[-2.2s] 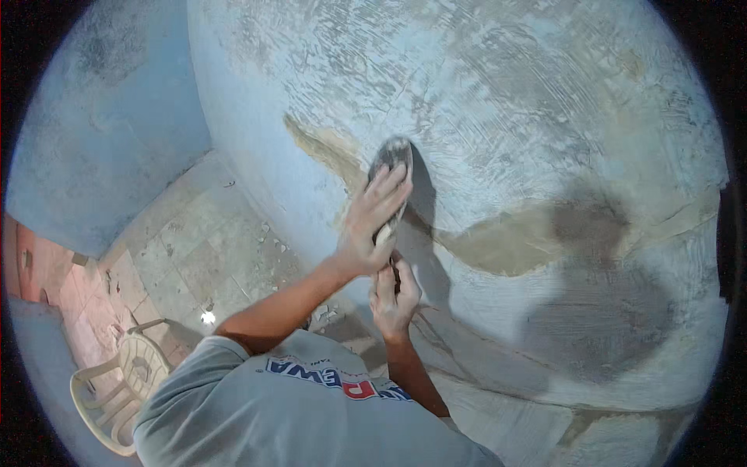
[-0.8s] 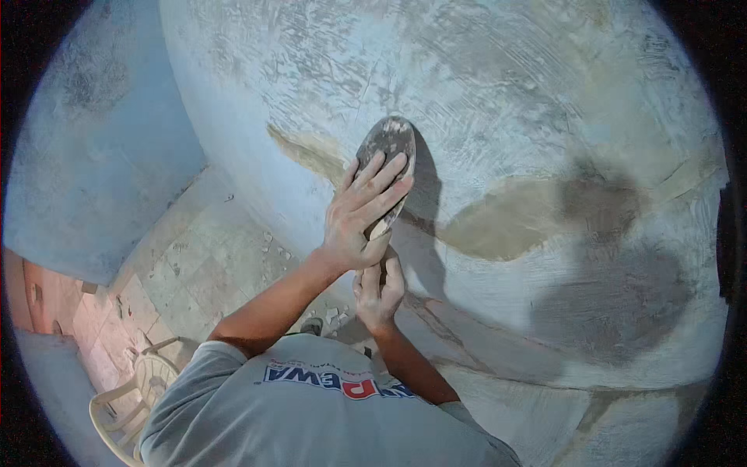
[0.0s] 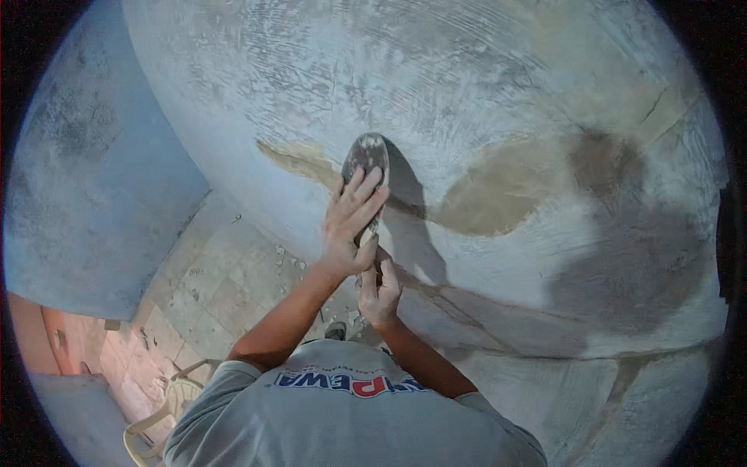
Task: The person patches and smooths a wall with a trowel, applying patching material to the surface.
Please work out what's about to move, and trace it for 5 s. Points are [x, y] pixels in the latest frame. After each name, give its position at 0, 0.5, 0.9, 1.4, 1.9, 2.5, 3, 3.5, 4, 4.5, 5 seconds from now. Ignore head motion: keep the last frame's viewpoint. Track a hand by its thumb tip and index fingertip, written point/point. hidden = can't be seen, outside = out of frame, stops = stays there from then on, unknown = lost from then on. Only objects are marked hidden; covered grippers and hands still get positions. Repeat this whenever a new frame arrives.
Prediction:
metal trowel with dark handle: [368, 198] [376, 225] [383, 226] [384, 212] [398, 230] [406, 241] [425, 246] [406, 222] [403, 222] [409, 224] [394, 213]
left hand: [369, 231]/[388, 192] [374, 245]/[390, 214] [383, 248]/[400, 218] [390, 240]/[406, 209] [402, 244]/[413, 215] [401, 267]/[415, 229] [425, 264]/[427, 209] [413, 241]/[408, 183] [405, 246]/[403, 189] [406, 244]/[417, 196] [397, 235]/[401, 186]
right hand: [370, 263]/[369, 247] [370, 275]/[371, 260] [380, 272]/[378, 264] [382, 276]/[380, 268] [394, 278]/[389, 278] [403, 295]/[399, 295] [444, 302]/[444, 276] [439, 285]/[435, 263] [425, 283]/[426, 255] [427, 285]/[428, 258] [422, 273]/[423, 247]

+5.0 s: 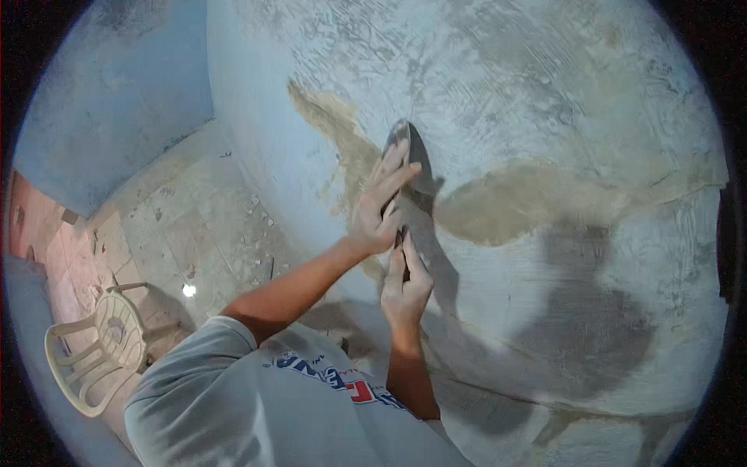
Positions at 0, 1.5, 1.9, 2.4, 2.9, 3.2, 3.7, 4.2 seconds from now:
metal trowel with dark handle: [398, 190] [418, 214] [426, 205] [426, 201] [405, 191] [410, 194] [379, 198] [357, 179]
left hand: [393, 212]/[416, 168] [415, 232]/[442, 192] [417, 230]/[443, 201] [414, 223]/[441, 200] [404, 219]/[424, 186] [403, 222]/[426, 192] [373, 216]/[388, 172] [356, 198]/[368, 155]
right hand: [402, 257]/[411, 234] [413, 277]/[422, 253] [412, 269]/[420, 249] [417, 262]/[424, 242] [412, 251]/[415, 232] [410, 253]/[416, 233] [381, 254]/[382, 233] [368, 235]/[373, 221]

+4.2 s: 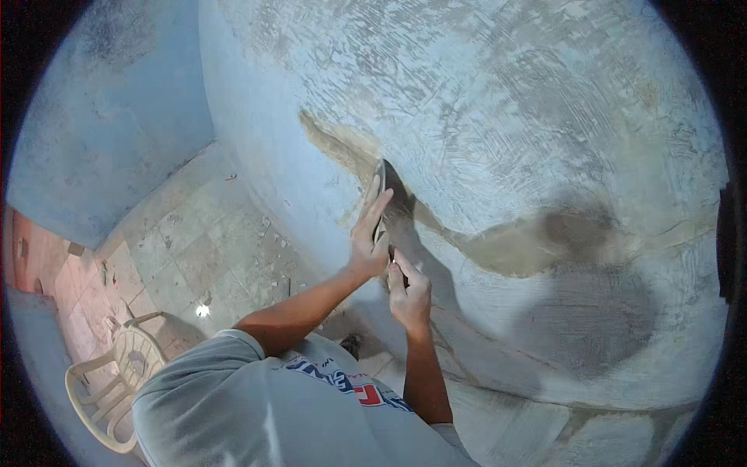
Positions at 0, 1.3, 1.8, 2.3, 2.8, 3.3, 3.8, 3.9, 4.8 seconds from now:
metal trowel with dark handle: [382, 215] [361, 208] [377, 220] [374, 217] [368, 202] [385, 225] [365, 202] [376, 216] [358, 193]
left hand: [382, 235]/[392, 192] [369, 228]/[377, 189] [376, 232]/[388, 192] [375, 226]/[386, 187] [374, 217]/[383, 178] [386, 241]/[403, 204] [369, 218]/[381, 177] [378, 230]/[392, 191] [363, 208]/[373, 167]
right hand: [396, 269]/[398, 253] [383, 264]/[385, 247] [388, 266]/[389, 251] [387, 267]/[389, 250] [383, 255]/[386, 242] [389, 279]/[392, 261] [376, 256]/[379, 238] [383, 268]/[385, 251] [374, 252]/[376, 235]

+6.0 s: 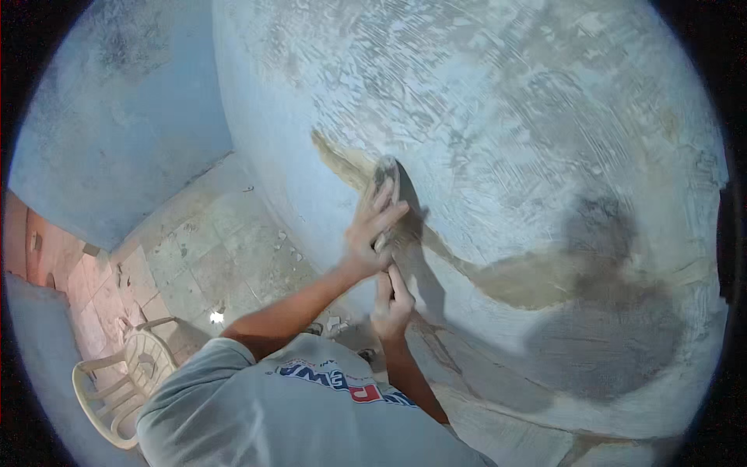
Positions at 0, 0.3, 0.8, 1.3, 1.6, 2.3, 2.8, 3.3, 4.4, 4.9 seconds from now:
metal trowel with dark handle: [384, 219] [391, 212] [413, 243] [350, 284] [338, 316] [363, 237] [390, 244] [374, 223] [374, 235] [384, 249]
left hand: [392, 241]/[412, 211] [395, 235]/[414, 199] [413, 257]/[431, 216] [357, 306]/[353, 262] [354, 340]/[357, 297] [370, 262]/[367, 209] [384, 262]/[388, 213] [378, 247]/[373, 197] [376, 255]/[376, 203] [385, 270]/[385, 215]
right hand: [385, 280]/[389, 265] [398, 278]/[401, 262] [423, 294]/[428, 274] [358, 331]/[362, 316] [355, 357]/[353, 350] [358, 293]/[374, 278] [388, 297]/[396, 274] [388, 279]/[392, 259] [384, 289]/[390, 268] [396, 302]/[403, 282]

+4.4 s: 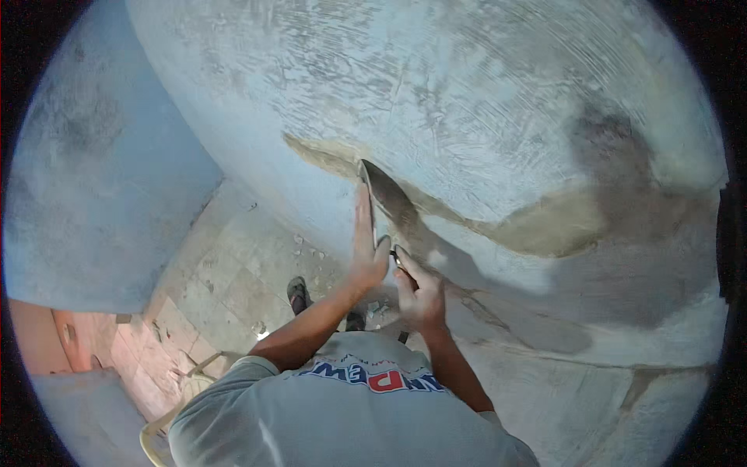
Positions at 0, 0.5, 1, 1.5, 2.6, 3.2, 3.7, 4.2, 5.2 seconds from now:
metal trowel with dark handle: [373, 219] [388, 231] [374, 215] [364, 198] [353, 184] [423, 292] [416, 310] [409, 300] [421, 309]
left hand: [383, 239]/[364, 186] [396, 251]/[377, 196] [380, 232]/[362, 180] [370, 224]/[353, 172] [365, 202]/[346, 150] [433, 227]/[425, 180] [344, 171]/[338, 153] [399, 182]/[387, 143] [324, 147]/[306, 132]
right hand: [401, 271]/[401, 248] [417, 281]/[418, 259] [404, 262]/[402, 240] [391, 253]/[389, 233] [378, 238]/[378, 217] [435, 326]/[440, 313] [432, 345]/[435, 334] [427, 328]/[432, 315] [431, 340]/[435, 331]

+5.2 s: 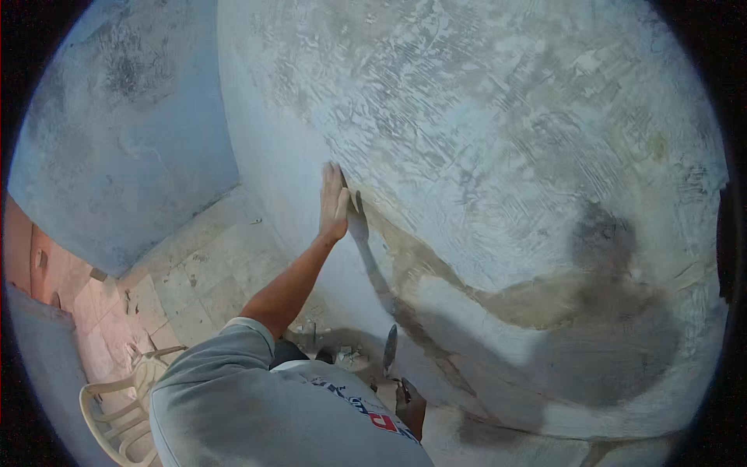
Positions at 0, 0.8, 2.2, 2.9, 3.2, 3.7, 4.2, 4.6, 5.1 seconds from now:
metal trowel with dark handle: [390, 356] [394, 332] [366, 259] [362, 250] [349, 234] [363, 255] [354, 250] [357, 244] [349, 236]
left hand: [334, 187]/[321, 168] [283, 248]/[316, 246] [298, 316]/[295, 333] [319, 322]/[313, 332] [318, 321]/[313, 327] [326, 326]/[333, 320] [309, 305]/[316, 304] [303, 323]/[310, 309] [311, 328]/[319, 302]
right hand: [395, 386]/[400, 379] [394, 372]/[397, 366] [378, 304]/[377, 286] [372, 300]/[380, 282] [362, 282]/[367, 270] [374, 306]/[378, 295] [362, 293]/[363, 275] [365, 285]/[369, 267] [364, 285]/[369, 268]

